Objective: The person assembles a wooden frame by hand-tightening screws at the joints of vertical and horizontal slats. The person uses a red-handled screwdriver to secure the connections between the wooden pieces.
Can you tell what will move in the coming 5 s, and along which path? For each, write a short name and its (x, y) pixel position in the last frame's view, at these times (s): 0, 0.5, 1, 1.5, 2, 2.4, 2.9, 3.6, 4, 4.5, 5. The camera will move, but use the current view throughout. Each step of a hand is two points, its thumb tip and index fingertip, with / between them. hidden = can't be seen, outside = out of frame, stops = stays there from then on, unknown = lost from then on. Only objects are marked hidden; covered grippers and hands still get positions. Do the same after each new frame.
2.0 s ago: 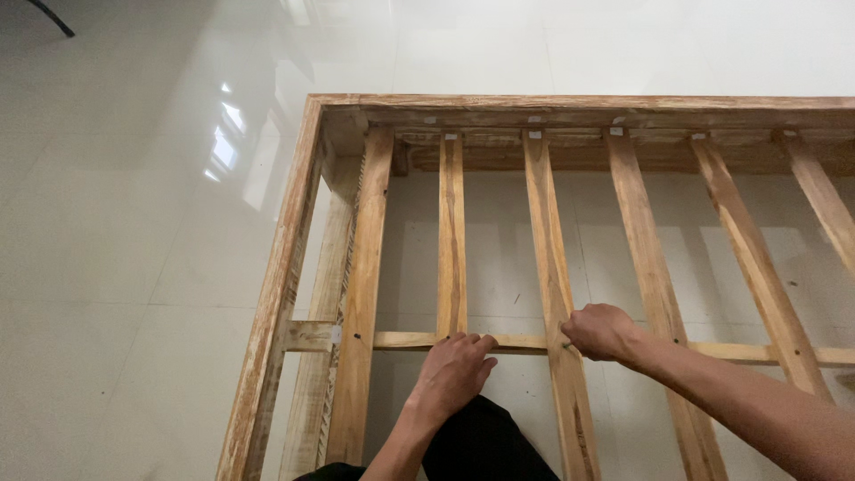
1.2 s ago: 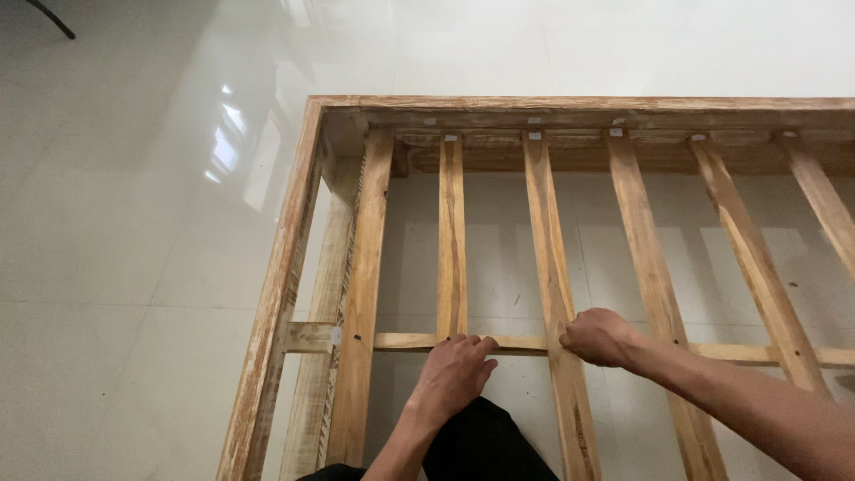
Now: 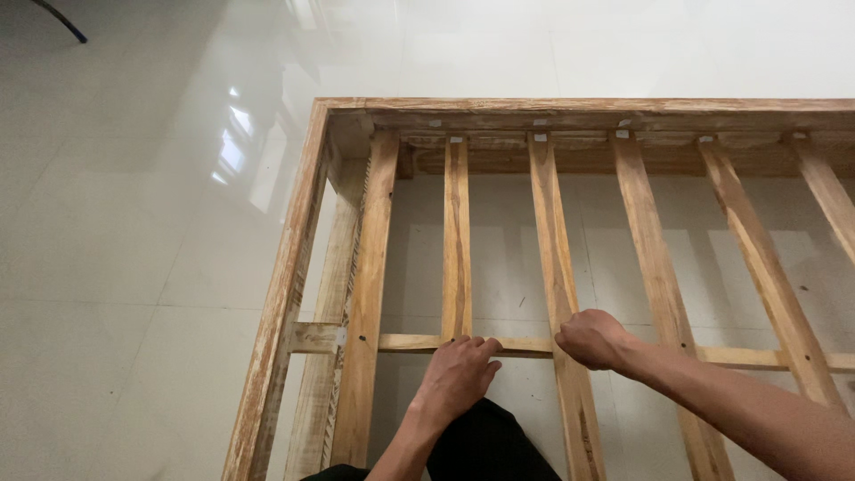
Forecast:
right hand: (583, 338)/(584, 348) (586, 335)/(582, 347) (578, 340)/(577, 348) (575, 334)/(578, 338) (593, 346)/(595, 348) (586, 348)/(604, 346) (583, 344)/(603, 345) (592, 344)/(599, 350) (590, 344)/(591, 345) stops

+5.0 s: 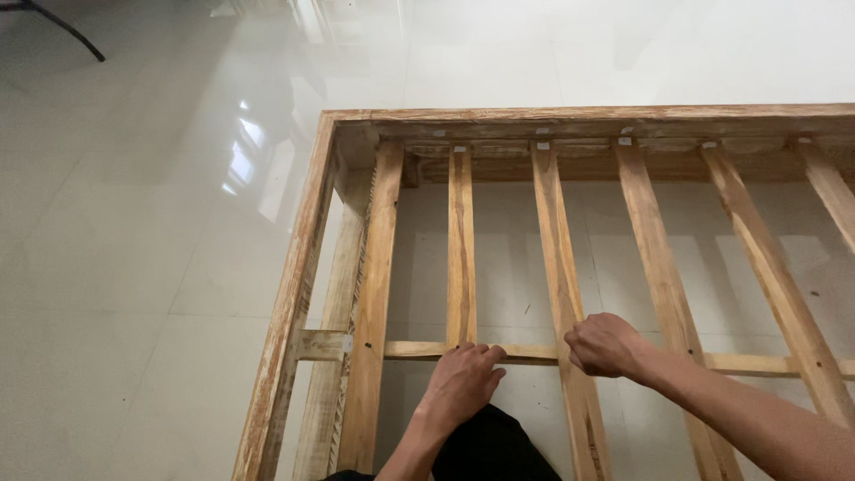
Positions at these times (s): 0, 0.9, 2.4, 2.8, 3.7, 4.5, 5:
right hand: (572, 349)/(591, 353) (587, 352)/(605, 358) (590, 351)/(605, 356) (587, 355)/(613, 356) (586, 350)/(591, 350) (586, 349)/(611, 355) (595, 352)/(603, 358)

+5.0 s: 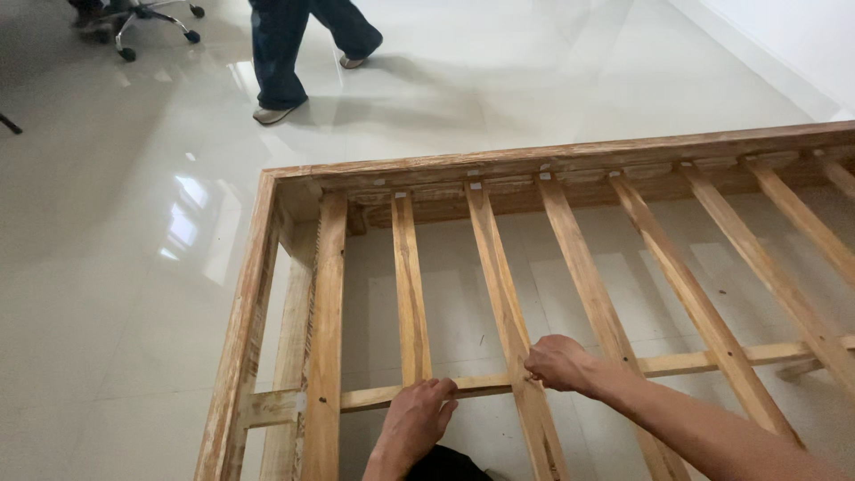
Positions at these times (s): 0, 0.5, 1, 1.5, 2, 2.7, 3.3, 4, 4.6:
red-handled screwdriver: (536, 373) (536, 365) (538, 367) (539, 370) (538, 372) (542, 357) (536, 365) (537, 372) (538, 372)
right hand: (543, 374)/(550, 377) (532, 362)/(543, 358) (529, 374)/(553, 375) (535, 379)/(552, 369) (541, 379)/(554, 371) (535, 355)/(544, 352) (528, 366)/(551, 372) (534, 376)/(547, 374) (532, 359)/(557, 364)

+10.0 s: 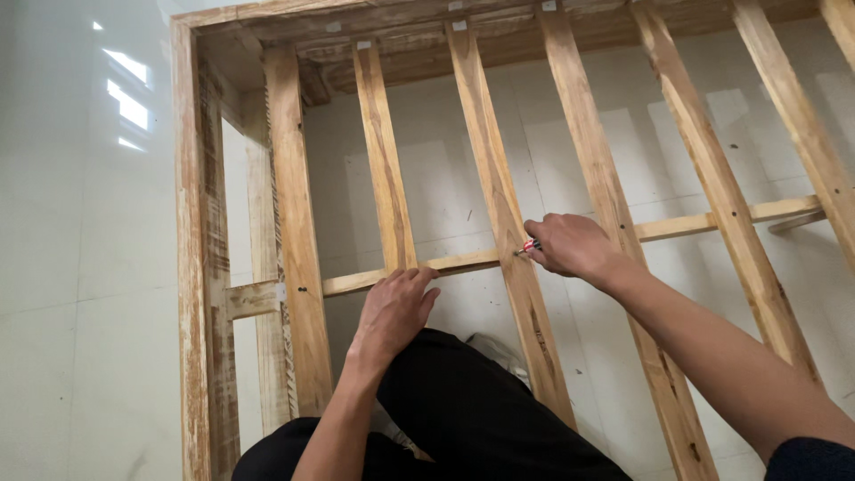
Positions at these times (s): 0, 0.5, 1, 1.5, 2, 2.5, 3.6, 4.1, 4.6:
red-handled screwdriver: (530, 246) (530, 243) (528, 244) (531, 239) (525, 244) (531, 231) (536, 231) (534, 229) (526, 220)
left hand: (436, 294)/(437, 280) (436, 293)/(438, 280) (435, 295)/(437, 283) (439, 295)/(441, 282) (520, 244)/(515, 220) (540, 234)/(540, 217) (534, 233)/(537, 228) (533, 239)/(532, 227) (536, 236)/(540, 223)
right hand: (532, 255)/(539, 242) (525, 249)/(527, 237) (523, 253)/(533, 240) (523, 240)/(534, 232) (507, 254)/(529, 236) (515, 245)/(533, 231) (507, 292)/(540, 270) (500, 288)/(527, 279) (501, 287)/(529, 279)

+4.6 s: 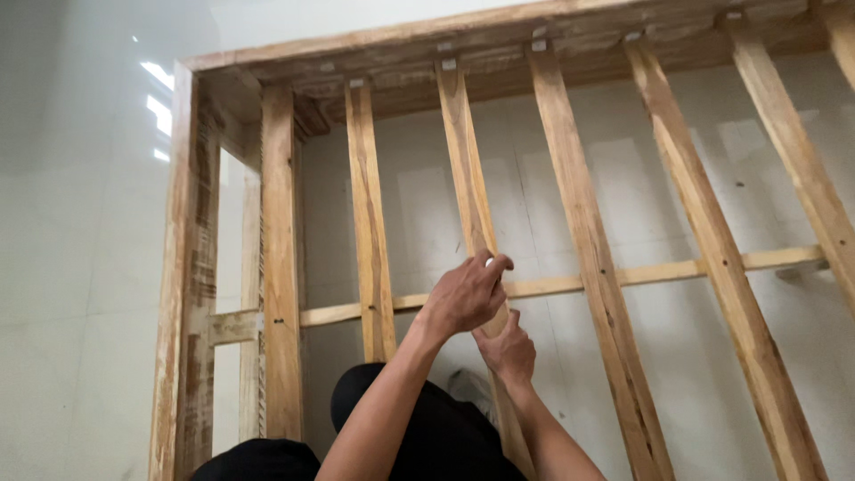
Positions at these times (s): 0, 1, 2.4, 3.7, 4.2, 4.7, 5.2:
red-handled screwdriver: (492, 266) (499, 276) stops
left hand: (501, 283)/(506, 270) (499, 289)/(506, 263) (499, 287)/(500, 267) (511, 288)/(507, 267) (502, 287)/(523, 266) (502, 284)/(520, 265) (512, 291)/(517, 268)

